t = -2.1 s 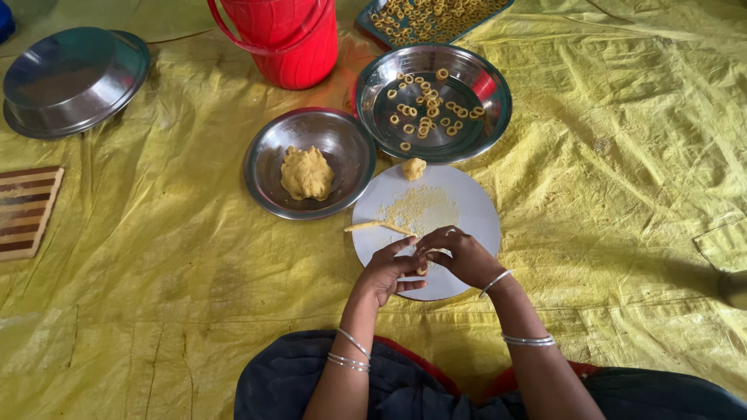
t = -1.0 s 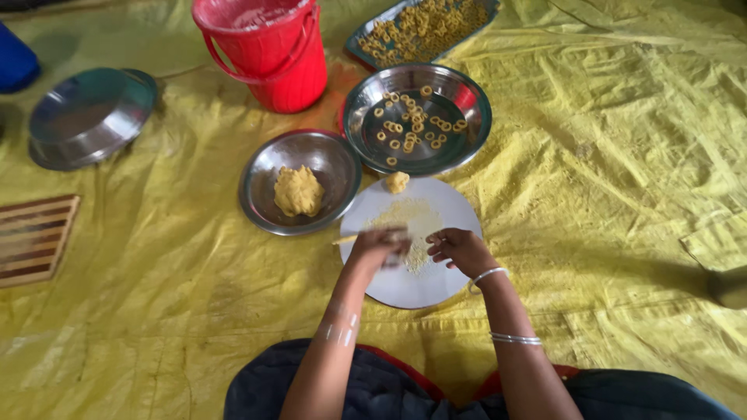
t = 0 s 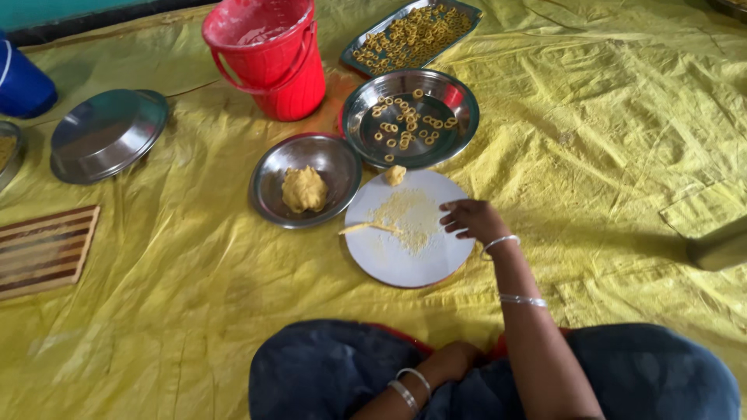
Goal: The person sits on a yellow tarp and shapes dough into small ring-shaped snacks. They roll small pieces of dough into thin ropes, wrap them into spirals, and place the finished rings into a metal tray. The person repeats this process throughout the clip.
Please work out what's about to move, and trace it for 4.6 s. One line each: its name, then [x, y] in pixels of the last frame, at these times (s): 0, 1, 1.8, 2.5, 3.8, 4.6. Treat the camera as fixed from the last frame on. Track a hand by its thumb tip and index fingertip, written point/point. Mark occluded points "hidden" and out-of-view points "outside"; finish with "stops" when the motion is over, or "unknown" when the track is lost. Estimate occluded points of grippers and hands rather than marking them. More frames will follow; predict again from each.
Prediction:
short dough scrap: hidden hidden hidden hidden [601, 242] [538, 228]
left hand: [478, 364]/[490, 355] [463, 350]/[461, 339] [474, 364]/[473, 358] [469, 349]/[472, 352] [509, 333]/[502, 320] [497, 336]/[496, 327]
right hand: [452, 206]/[443, 208] [463, 244]/[465, 243] [463, 246]/[462, 245] [460, 230]/[456, 230] [603, 233]/[586, 218] [540, 228]/[529, 224]

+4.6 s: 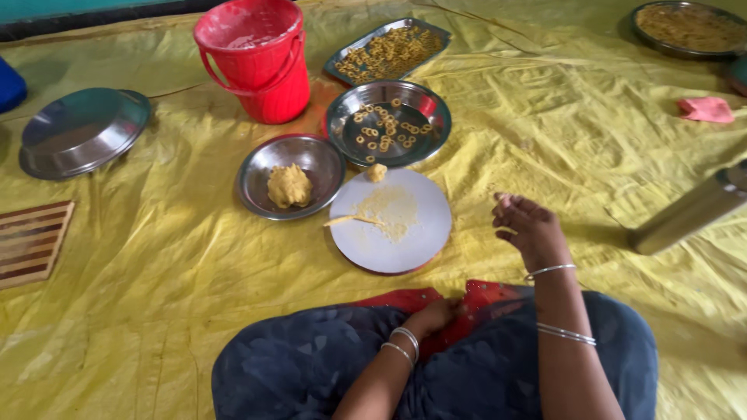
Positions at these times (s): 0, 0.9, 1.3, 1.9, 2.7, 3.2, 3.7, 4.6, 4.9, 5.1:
thick dough rope: [353, 218] [362, 205] [368, 206] [372, 202] [345, 183] stops
short dough scrap: [503, 199] [394, 205] [382, 188] stops
left hand: [468, 312]/[466, 306] [351, 225]/[355, 207] [358, 223]/[358, 221] [363, 227]/[368, 224] [370, 219]/[374, 217] [363, 215]/[373, 202] [344, 222]/[369, 200] [383, 225]/[401, 214] [363, 229]/[397, 220] [356, 227]/[389, 220]
right hand: [505, 201]/[496, 200] [403, 217]/[399, 215] [396, 224]/[392, 213] [398, 228]/[402, 224] [382, 226]/[386, 221] [378, 214]/[382, 189] [389, 205]/[379, 191] [373, 221]/[392, 186] [373, 223]/[389, 190] [366, 228]/[380, 193]

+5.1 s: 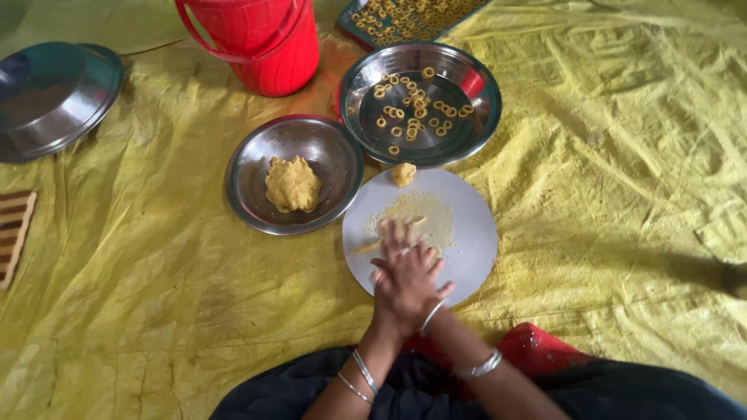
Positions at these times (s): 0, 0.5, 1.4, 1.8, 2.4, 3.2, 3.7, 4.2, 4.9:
thin dough strand: hidden hidden hidden [433, 271] [414, 226] [398, 242] [402, 247] [402, 258] [411, 274]
left hand: [374, 260]/[417, 245] [385, 261]/[421, 248] [375, 254]/[420, 242] [387, 248]/[428, 249] [400, 253]/[411, 259] [393, 250]/[392, 240] [388, 243]/[386, 230] [395, 253]/[383, 225] [406, 265]/[396, 231]
right hand: [387, 258]/[407, 212] [384, 262]/[405, 213] [393, 247]/[414, 208] [432, 237]/[426, 233] [419, 236]/[421, 229] [411, 245]/[408, 237] [412, 245]/[408, 233] [406, 251]/[401, 234] [414, 269]/[405, 258]

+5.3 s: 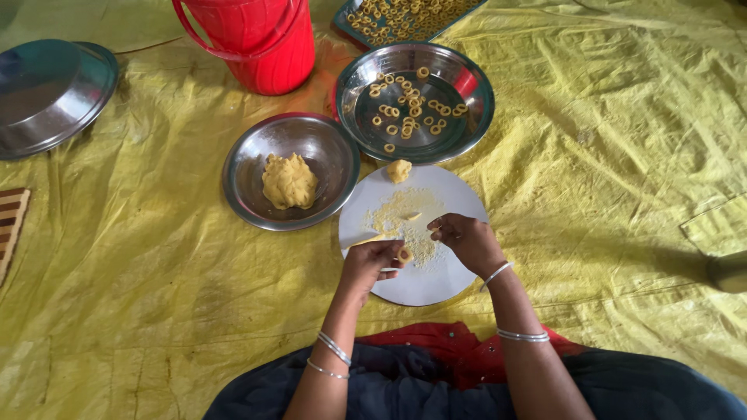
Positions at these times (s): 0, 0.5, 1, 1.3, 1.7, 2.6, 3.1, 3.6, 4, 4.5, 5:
small dough strand: [433, 231] [435, 229] [418, 230] [406, 231] hidden hidden hidden hidden hidden [422, 239] hidden
left hand: [398, 251]/[401, 241] [397, 241]/[399, 239] [402, 187]/[403, 192] [393, 249]/[396, 243] [385, 238]/[384, 228] [372, 235]/[376, 226] stops
right hand: [433, 234]/[430, 225] [434, 231]/[432, 225] [428, 232]/[427, 223] [413, 237]/[413, 226] [427, 227]/[426, 219] [389, 283]/[428, 242] [384, 291]/[423, 252] [383, 292]/[420, 253] [384, 289]/[421, 249] [409, 271]/[441, 234] [401, 267]/[430, 228]

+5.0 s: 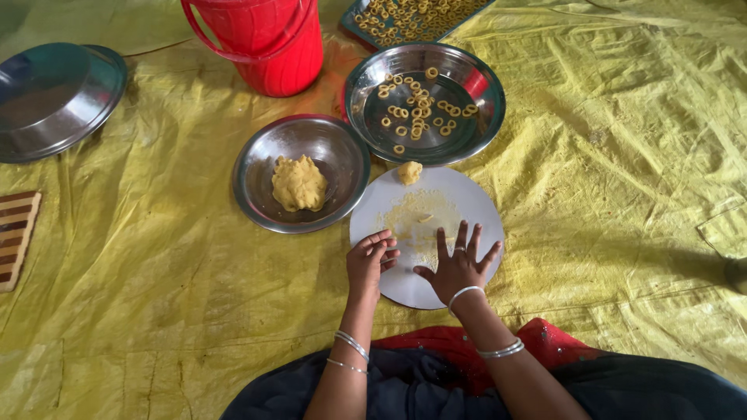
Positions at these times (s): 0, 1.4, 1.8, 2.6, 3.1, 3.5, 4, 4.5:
small dough strand: hidden hidden hidden [423, 247] [423, 247] [416, 248] [419, 256] [416, 267]
left hand: [384, 243]/[389, 234] [386, 243]/[390, 234] [386, 242]/[390, 234] [422, 262]/[428, 274] [416, 256]/[423, 257] [406, 245]/[410, 243] [411, 249]/[414, 253] [414, 264]/[412, 249]
right hand: [413, 273]/[442, 234] [403, 279]/[435, 234] [400, 280]/[429, 235] [428, 248]/[431, 238] [424, 245]/[427, 238] [422, 244]/[422, 237] [419, 250]/[421, 237] [483, 210]/[483, 200]

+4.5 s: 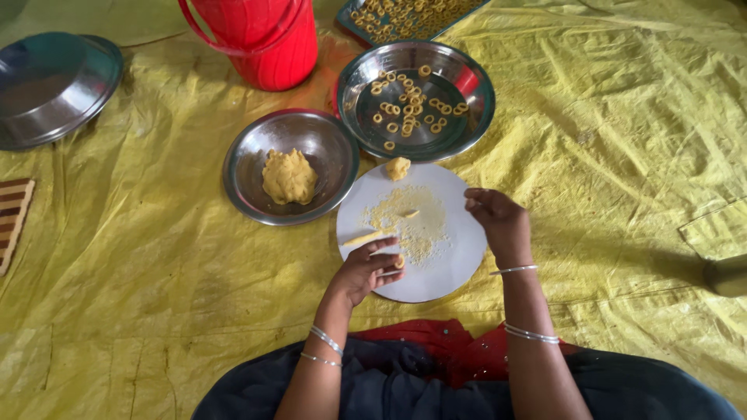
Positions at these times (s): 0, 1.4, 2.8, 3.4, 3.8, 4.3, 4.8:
thick dough rope: [363, 239] [385, 222] [383, 223] [377, 226] [390, 250] [389, 245] [396, 249]
left hand: [397, 258]/[396, 244] [376, 222]/[376, 224] [443, 238]/[418, 194] [439, 238]/[415, 196] [448, 275]/[424, 231] [449, 271]/[432, 228] [437, 282]/[415, 238]
right hand: [465, 206]/[465, 197] [474, 199]/[476, 191] [456, 208]/[458, 198] [450, 213]/[451, 204] [433, 224]/[434, 215] [437, 224]/[437, 214] [439, 221]/[439, 213]

